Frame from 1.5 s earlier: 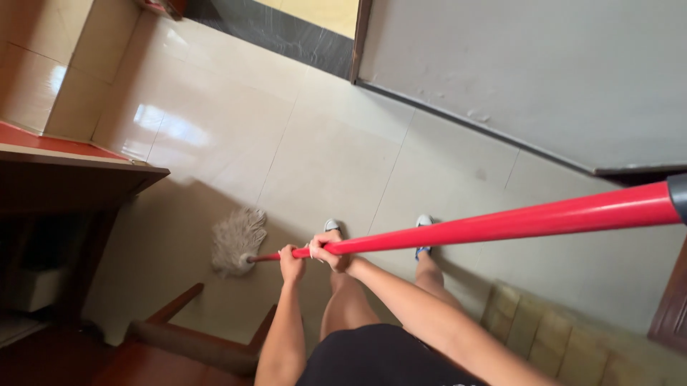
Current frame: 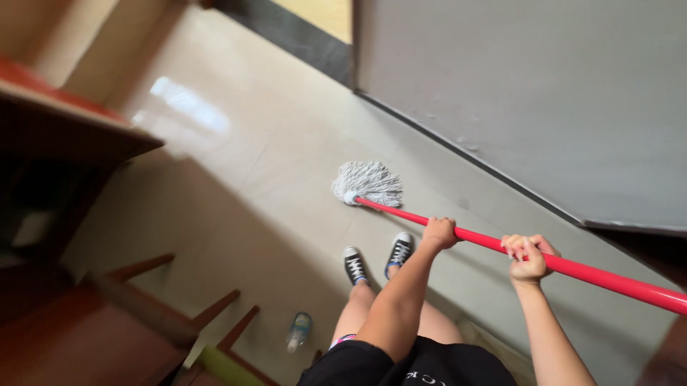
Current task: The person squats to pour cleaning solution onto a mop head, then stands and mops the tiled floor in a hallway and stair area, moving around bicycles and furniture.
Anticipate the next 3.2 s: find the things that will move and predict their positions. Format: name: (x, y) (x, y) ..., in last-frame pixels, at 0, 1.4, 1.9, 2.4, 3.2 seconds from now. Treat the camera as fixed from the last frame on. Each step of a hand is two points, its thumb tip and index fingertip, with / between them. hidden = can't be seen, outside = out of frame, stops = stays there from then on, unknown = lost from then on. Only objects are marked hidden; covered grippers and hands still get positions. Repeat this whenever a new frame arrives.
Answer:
string mop with red handle: (468, 236) (412, 214) (475, 236) (463, 254) (430, 189)
left hand: (464, 236)/(453, 230) (412, 210)/(399, 209) (461, 240)/(462, 231) (445, 251)/(444, 246) (426, 189)/(421, 180)
right hand: (523, 241)/(525, 256) (437, 209)/(435, 224) (518, 242)/(510, 253) (510, 271)/(503, 278) (464, 194)/(454, 202)

